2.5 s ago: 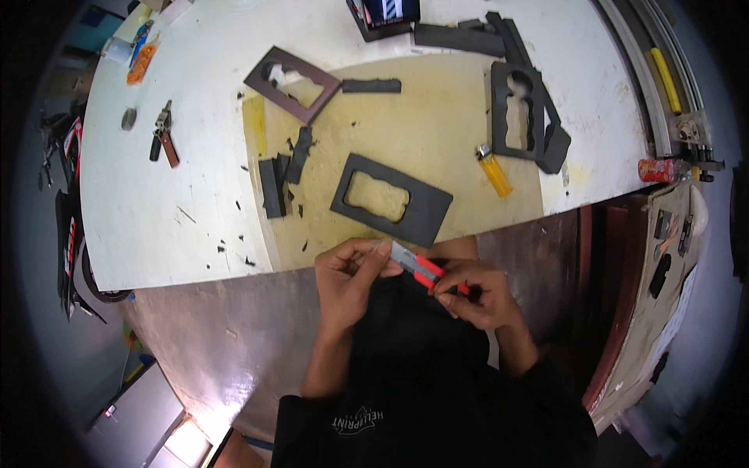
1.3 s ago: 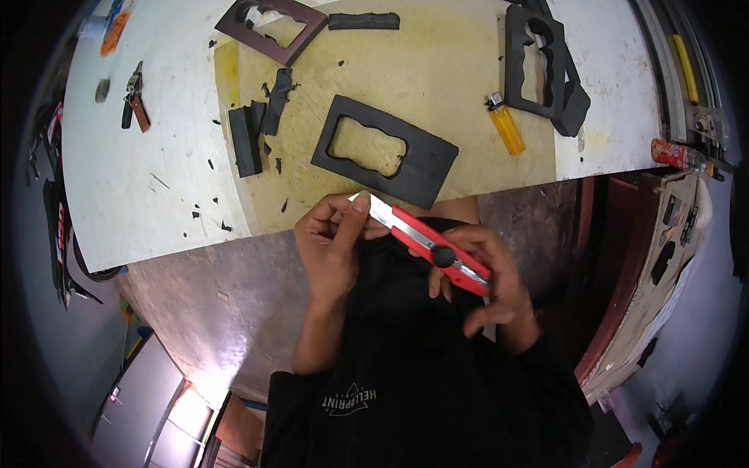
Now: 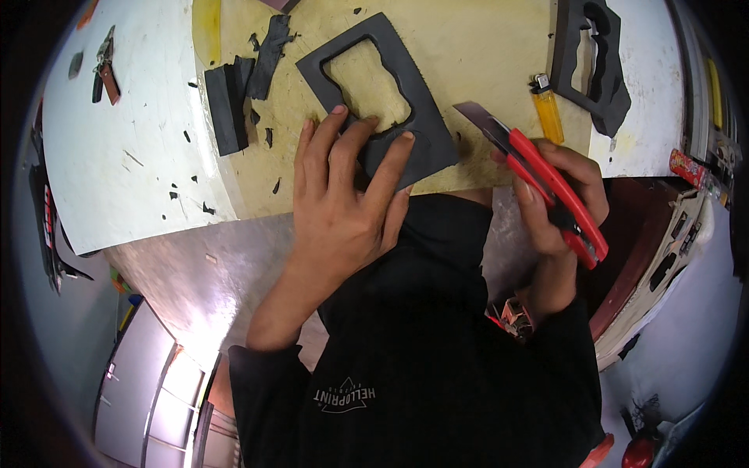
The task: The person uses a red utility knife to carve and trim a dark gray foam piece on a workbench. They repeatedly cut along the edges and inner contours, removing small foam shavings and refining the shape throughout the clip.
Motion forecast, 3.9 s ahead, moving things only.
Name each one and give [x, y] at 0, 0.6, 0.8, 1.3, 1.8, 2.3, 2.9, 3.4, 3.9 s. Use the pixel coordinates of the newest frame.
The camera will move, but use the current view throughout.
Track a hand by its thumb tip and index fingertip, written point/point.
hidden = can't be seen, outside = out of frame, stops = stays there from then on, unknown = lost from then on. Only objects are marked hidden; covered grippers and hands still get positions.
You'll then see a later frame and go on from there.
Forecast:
red utility knife: [543, 181] [516, 170] [515, 168] [510, 163] [506, 166] [525, 175] [518, 163] [508, 160] [511, 171]
left hand: [398, 183]/[404, 139] [412, 178]/[411, 135] stops
right hand: [510, 186]/[537, 144] [474, 173]/[483, 138] [473, 171]/[481, 137] [470, 169]/[477, 136] [467, 171]/[472, 140] [487, 174]/[491, 144] [475, 165]/[482, 133] [470, 165]/[472, 135] [477, 167]/[471, 140]

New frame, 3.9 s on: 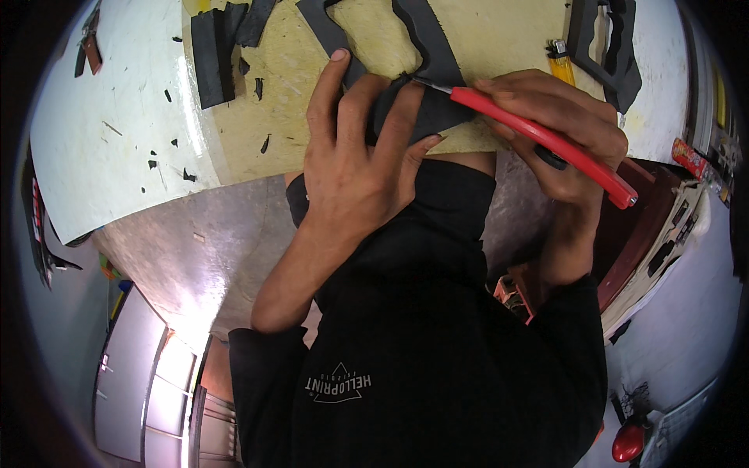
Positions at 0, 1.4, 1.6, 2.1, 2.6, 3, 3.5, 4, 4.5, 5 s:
red utility knife: [536, 131] [569, 128] [552, 126] [530, 151] [579, 143] [562, 122] [558, 126] [542, 143] [522, 163] [564, 143]
dark gray foam piece with wavy cutout: [384, 54] [383, 56] [383, 55] [382, 54] [382, 56] [381, 58] [381, 63] [379, 63] [380, 74] [380, 74]
left hand: [423, 136]/[418, 91] [423, 136]/[428, 92] [424, 135]/[425, 93] [424, 132]/[421, 92] [426, 136]/[428, 95] [429, 139]/[421, 94] [425, 146]/[414, 67] [420, 153]/[415, 60] [401, 138]/[406, 59] [418, 78]/[398, 59]
right hand: [496, 126]/[496, 93] [523, 124]/[539, 91] [501, 123]/[516, 89] [490, 132]/[496, 102] [543, 137]/[572, 105] [537, 132]/[565, 88] [536, 130]/[556, 94] [510, 145]/[540, 109] [488, 165]/[526, 133] [544, 146]/[575, 118]

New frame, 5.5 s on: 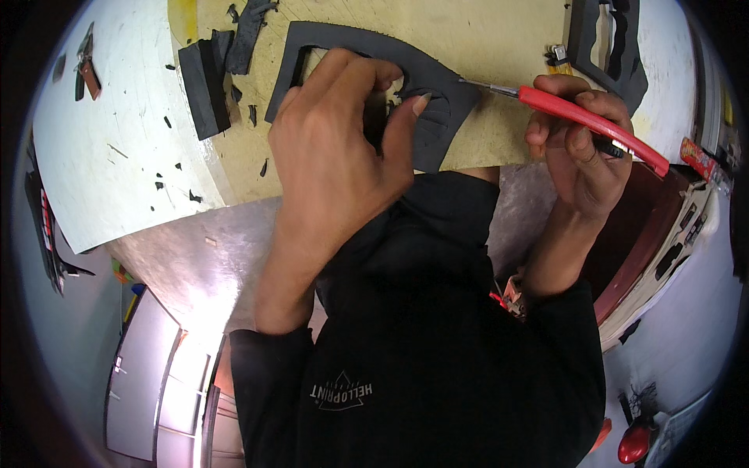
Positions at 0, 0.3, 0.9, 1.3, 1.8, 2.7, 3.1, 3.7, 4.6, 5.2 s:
red utility knife: [576, 113] [565, 88] [546, 136] [536, 157] [538, 138] [506, 156] [496, 157] [488, 164] [513, 138] [517, 136]
dark gray foam piece with wavy cutout: [369, 95] [368, 94] [386, 98] [383, 98] [403, 106] [425, 111] [421, 110] [422, 112] [427, 107] [426, 106]
left hand: [400, 99]/[387, 82] [387, 116]/[388, 78] [432, 142]/[421, 85] [433, 142]/[425, 86] [385, 106]/[399, 62] [381, 125]/[387, 74] [381, 132]/[385, 74] [383, 131]/[385, 76] [382, 111]/[400, 62] [378, 102]/[397, 59]
right hand: [578, 143]/[576, 87] [609, 125]/[580, 59] [557, 158]/[567, 102] [540, 194]/[571, 136] [535, 169]/[564, 117] [488, 206]/[527, 157] [478, 213]/[509, 160] [478, 205]/[489, 168] [501, 197]/[520, 135] [498, 167]/[511, 126]

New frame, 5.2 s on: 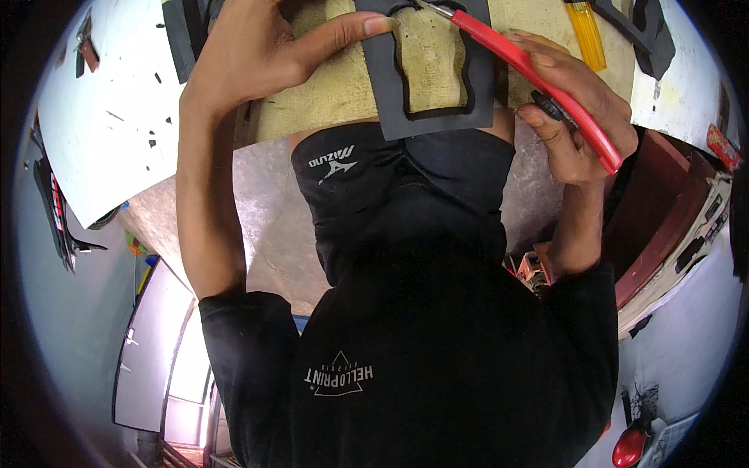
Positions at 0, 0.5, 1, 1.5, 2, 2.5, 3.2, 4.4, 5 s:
red utility knife: [532, 70] [563, 85] [537, 70] [536, 74] [528, 73] [532, 80] [542, 96] [478, 102] [443, 131]
dark gray foam piece with wavy cutout: [426, 40] [423, 39] [423, 40] [424, 40] [424, 43] [424, 40] [431, 37] [461, 13] [460, 15]
left hand: [371, 37]/outside [371, 43]/outside [372, 47]/outside [372, 48]/outside [372, 42]/outside [372, 40]/outside [375, 39]/outside [355, 18]/outside [355, 20]/outside
right hand: [511, 107]/[524, 56] [538, 137]/[560, 68] [516, 139]/[537, 55] [515, 126]/[533, 58] [505, 123]/[519, 57] [506, 112]/[518, 65] [518, 135]/[572, 77] [429, 81]/[478, 39] [418, 91]/[423, 52]

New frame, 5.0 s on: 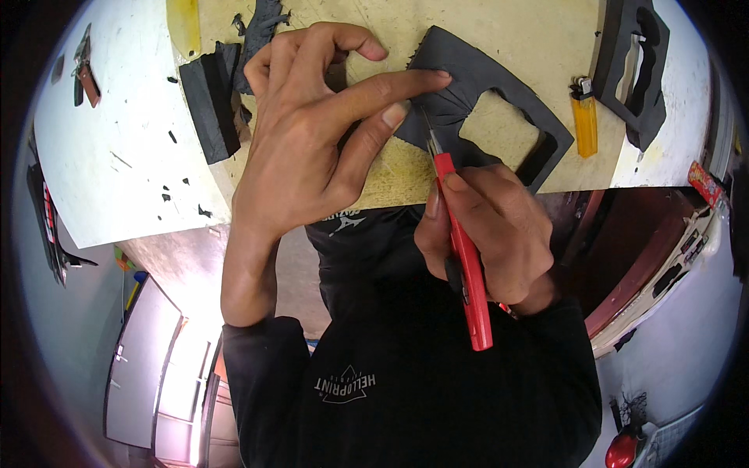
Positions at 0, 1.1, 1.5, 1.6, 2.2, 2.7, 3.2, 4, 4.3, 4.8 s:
red utility knife: [460, 234] [512, 214] [524, 210] [524, 208] [555, 173] [620, 156] [570, 172] [474, 233] [466, 234] [459, 234]
dark gray foam piece with wavy cutout: [481, 115] [481, 107] [480, 108] [479, 107] [477, 109] [480, 110] [483, 112] [500, 113] stops
left hand: [385, 110]/[417, 82] [390, 109]/[415, 76] [394, 112]/[416, 80] [394, 114]/[416, 79] [392, 114]/[412, 80] [390, 114]/[417, 80] [390, 113]/[413, 68] [401, 99]/[420, 60] stops
right hand: [439, 189]/[452, 169] [465, 182]/[468, 162] [478, 190]/[478, 166] [481, 197]/[480, 165] [519, 218]/[495, 139] [612, 243]/[575, 147] [534, 180]/[565, 115] [434, 193]/[472, 164] [434, 194]/[454, 163] [432, 186]/[445, 167]

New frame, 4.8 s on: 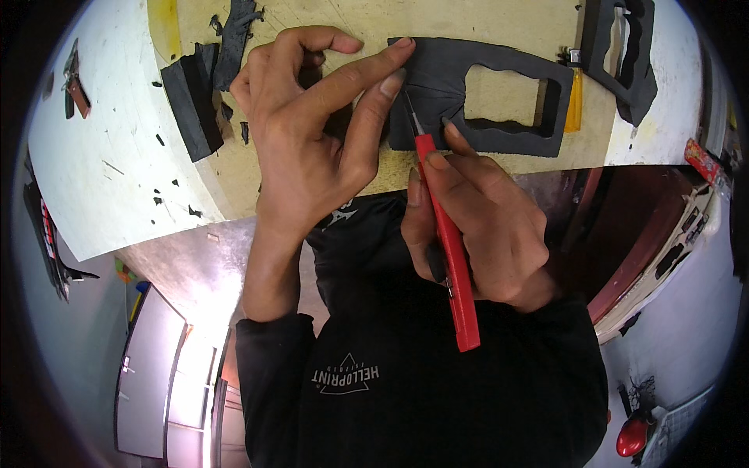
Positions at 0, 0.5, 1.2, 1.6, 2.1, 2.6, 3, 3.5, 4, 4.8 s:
red utility knife: [446, 222] [465, 227] [487, 225] [506, 214] [443, 203] [453, 197] [478, 194] [491, 196] [511, 187] [639, 142]
dark gray foam piece with wavy cutout: [481, 96] [480, 97] [480, 99] [478, 97] [448, 89] [446, 86] [445, 97] [444, 102] [443, 102] [449, 116]
left hand: [382, 86]/[395, 49] [375, 87]/[393, 49] [383, 102]/[391, 55] [382, 92]/[394, 47] [345, 87]/[358, 44] [346, 91]/[359, 44] [350, 91]/[366, 48] [353, 93]/[376, 48] [356, 88]/[383, 49] [362, 93]/[394, 53]
right hand: [415, 175]/[426, 154] [434, 185]/[434, 164] [444, 194]/[444, 169] [451, 183]/[457, 164] [416, 167]/[402, 131] [427, 181]/[411, 137] [439, 175]/[425, 144] [447, 188]/[436, 146] [463, 185]/[455, 149] [596, 168]/[589, 112]

